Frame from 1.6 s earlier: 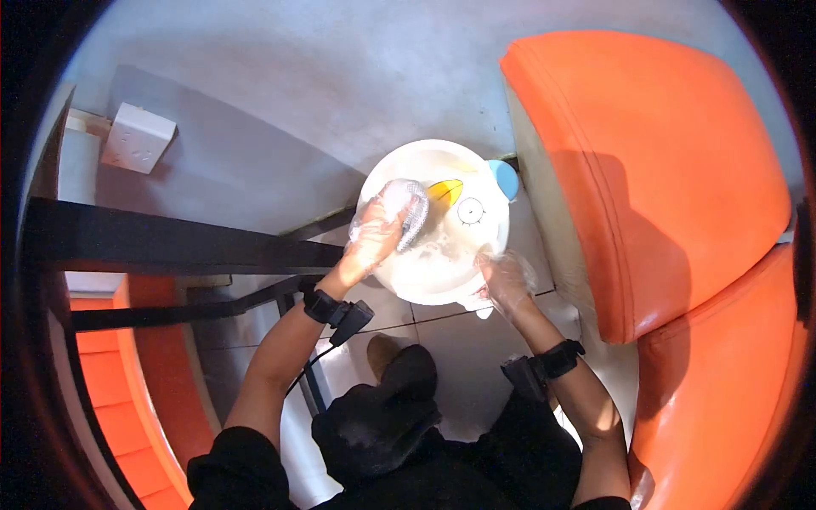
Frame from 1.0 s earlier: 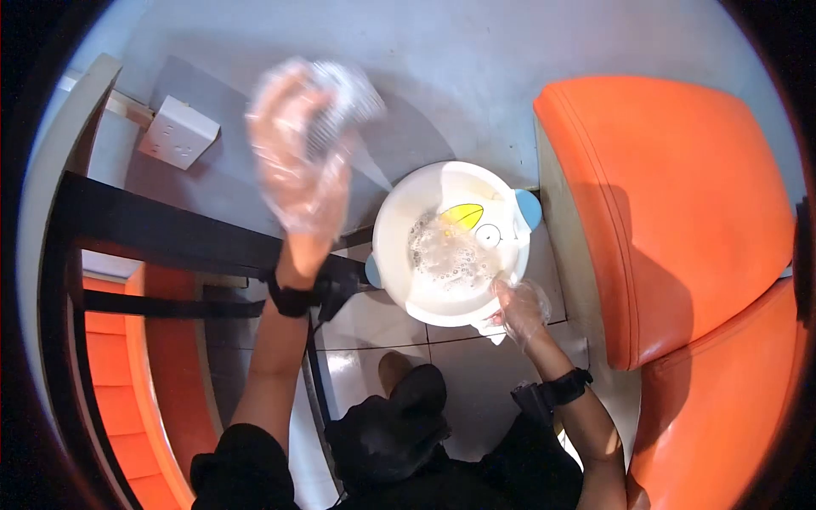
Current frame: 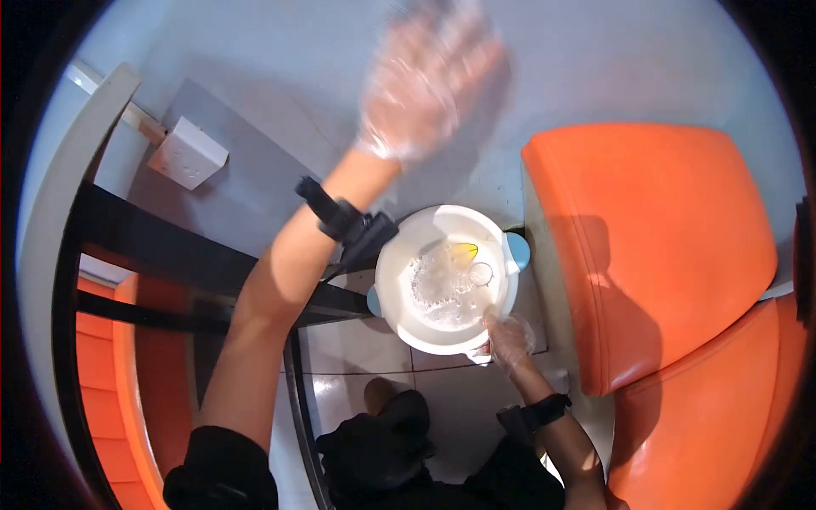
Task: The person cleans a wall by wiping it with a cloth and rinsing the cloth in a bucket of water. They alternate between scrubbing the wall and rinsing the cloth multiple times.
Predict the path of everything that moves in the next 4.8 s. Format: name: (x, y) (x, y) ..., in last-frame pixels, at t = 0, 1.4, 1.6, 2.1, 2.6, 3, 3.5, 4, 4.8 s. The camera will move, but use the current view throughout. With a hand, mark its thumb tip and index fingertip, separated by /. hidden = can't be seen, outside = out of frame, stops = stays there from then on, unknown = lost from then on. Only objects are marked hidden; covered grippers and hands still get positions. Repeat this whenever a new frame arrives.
grey mesh cleaning cloth: (440, 28) (312, 82) (359, 204) (357, 146) (449, 279) (455, 295) (442, 286) (451, 288) (440, 268)
left hand: (459, 90)/(486, 49) (318, 124)/(334, 77) (358, 223)/(376, 197) (362, 174)/(372, 142) (454, 308)/(459, 275) (451, 301)/(453, 276) (442, 287)/(446, 285) (459, 274)/(465, 272) (457, 276)/(445, 262)
right hand: (483, 313)/(482, 319) (482, 317)/(479, 324) (483, 317)/(480, 325) (482, 318)/(485, 323) (482, 319)/(482, 327) (482, 320)/(483, 327) (486, 293)/(510, 272) (459, 297)/(464, 285) (473, 302)/(473, 297)

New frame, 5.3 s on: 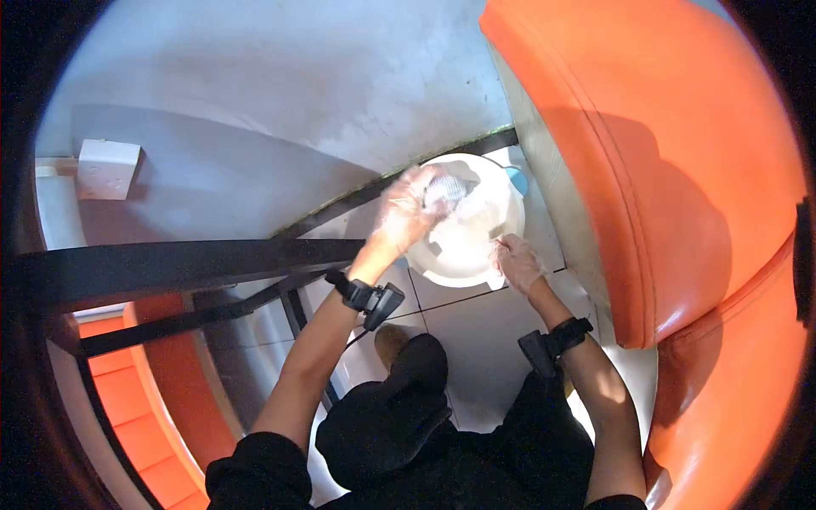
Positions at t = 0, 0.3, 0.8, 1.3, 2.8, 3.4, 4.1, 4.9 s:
grey mesh cleaning cloth: (441, 194) (286, 22) (420, 134) (455, 92) (377, 166) (394, 159) (447, 204) (459, 227)
left hand: (445, 204)/(441, 176) (299, 53)/outside (412, 156)/(441, 133) (452, 114)/(479, 91) (382, 171)/(380, 166) (400, 167)/(409, 154) (467, 222)/(459, 191) (460, 248)/(454, 219)
right hand: (496, 243)/(494, 249) (499, 246)/(504, 269) (505, 247)/(506, 277) (499, 249)/(509, 272) (492, 254)/(504, 269) (496, 253)/(505, 270) (495, 254)/(504, 273) (457, 216)/(459, 205)

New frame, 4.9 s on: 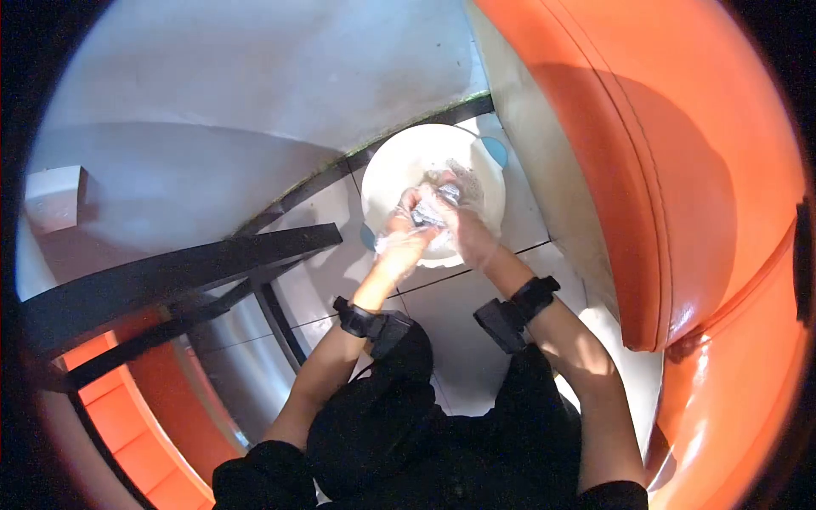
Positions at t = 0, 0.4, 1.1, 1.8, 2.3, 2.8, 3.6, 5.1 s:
grey mesh cleaning cloth: (433, 205) (446, 212) (443, 196) (401, 163) (410, 98) (437, 108) (464, 71) (169, 136)
left hand: (437, 228)/(428, 196) (415, 207)/(422, 190) (439, 224)/(441, 178) (394, 176)/(395, 146) (399, 117)/(420, 86) (438, 130)/(444, 121) (459, 90)/(479, 78) (189, 148)/(163, 125)
right hand: (431, 194)/(432, 180) (453, 179)/(453, 178) (461, 177)/(432, 184) (481, 209)/(483, 208) (473, 232)/(476, 243) (491, 230)/(487, 242) stops

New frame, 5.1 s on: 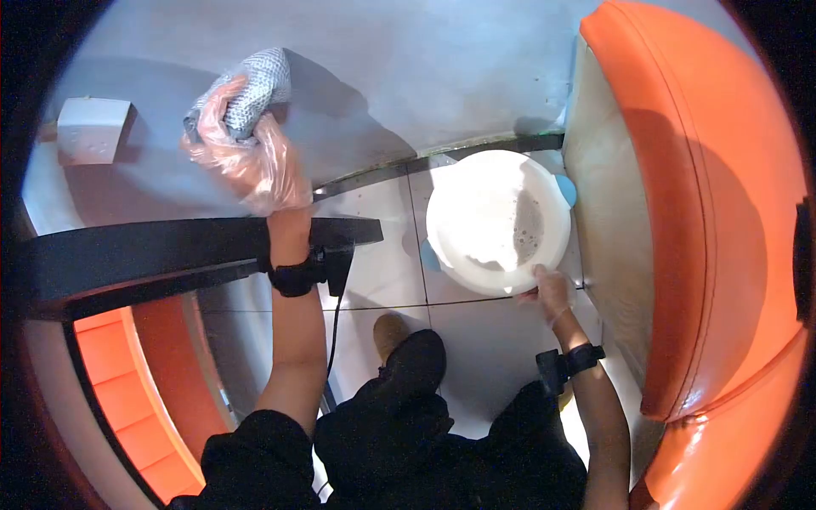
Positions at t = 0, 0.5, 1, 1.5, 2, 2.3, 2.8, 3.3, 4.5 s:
grey mesh cleaning cloth: (247, 93) (394, 161) (326, 156) (267, 163) (344, 178) (254, 132) (347, 170) (326, 157) (214, 83)
left hand: (265, 112)/(245, 79) (387, 166)/(386, 156) (335, 161)/(319, 154) (286, 161)/(263, 160) (321, 167)/(307, 162) (264, 131)/(237, 128) (348, 165)/(335, 159) (333, 165)/(323, 154) (233, 80)/(200, 70)

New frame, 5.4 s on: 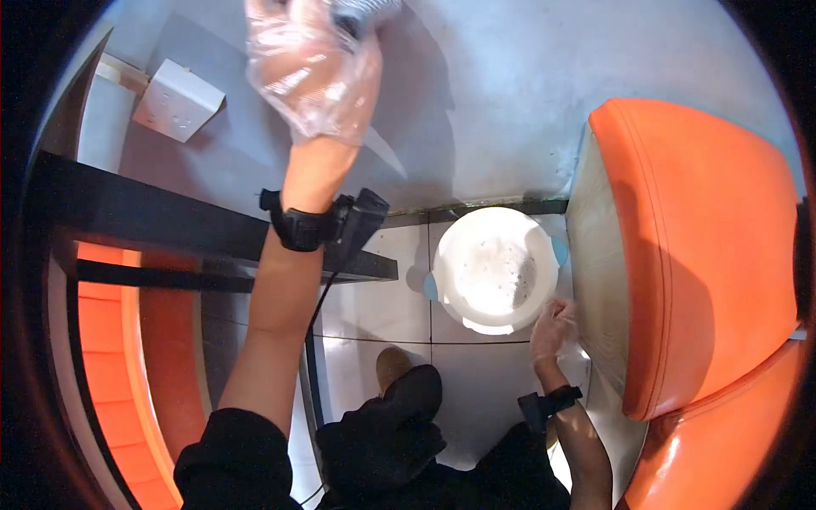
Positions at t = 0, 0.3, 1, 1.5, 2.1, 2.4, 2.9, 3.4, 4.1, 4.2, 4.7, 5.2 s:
grey mesh cleaning cloth: (357, 13) (442, 156) (495, 175) outside (376, 25) (362, 37) (424, 162) outside outside outside hidden outside
left hand: (342, 29)/outside (457, 181)/(465, 169) (454, 155)/(470, 169) (357, 157)/(371, 151) (316, 157)/(324, 152) (323, 150)/(331, 146) (404, 154)/(411, 130) outside unknown
right hand: (550, 300)/(555, 304) (537, 295)/(538, 293) (494, 169)/(484, 161) outside (409, 59)/(365, 25) (391, 78)/(335, 49) (431, 196)/(440, 136) (492, 227)/(504, 184) (501, 221)/(502, 191) (504, 218)/(504, 190) (497, 224)/(496, 205) (515, 260)/(516, 264)

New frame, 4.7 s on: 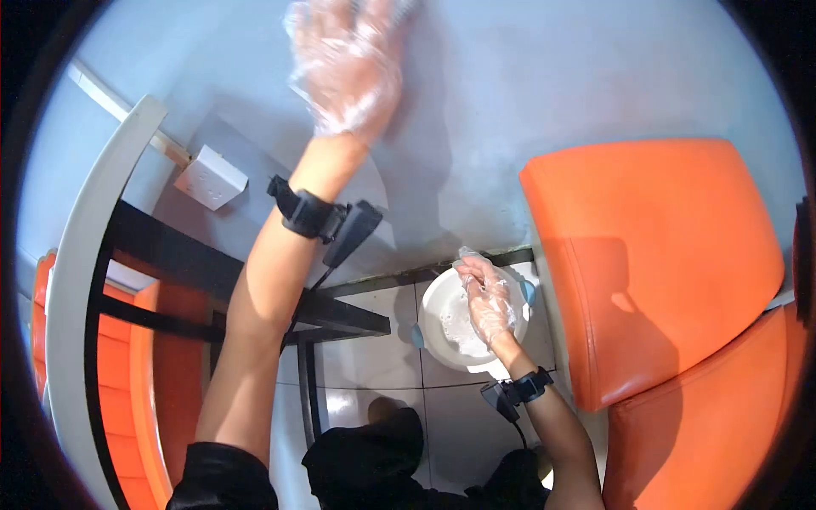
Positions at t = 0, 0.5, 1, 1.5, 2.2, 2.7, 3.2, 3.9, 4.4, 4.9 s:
grey mesh cleaning cloth: (351, 13) (438, 64) (477, 287) (474, 305) (470, 299) (467, 294) (465, 295) (392, 176) (469, 172) (444, 44)
left hand: (402, 48)/outside (436, 104)/(474, 75) (464, 303)/(488, 293) (462, 319)/(478, 299) (476, 290)/(482, 287) (484, 281)/(478, 283) (481, 280)/(474, 282) (403, 193)/(369, 146) (459, 199)/(497, 189) (444, 83)/(488, 54)
right hand: (466, 275)/(464, 260) (495, 305)/(497, 310) (499, 322)/(512, 325) (500, 327)/(512, 335) (521, 321)/(531, 322) (513, 321)/(528, 312) (490, 307)/(490, 297) (501, 294)/(496, 286) (513, 301)/(500, 298) (503, 299)/(500, 302)

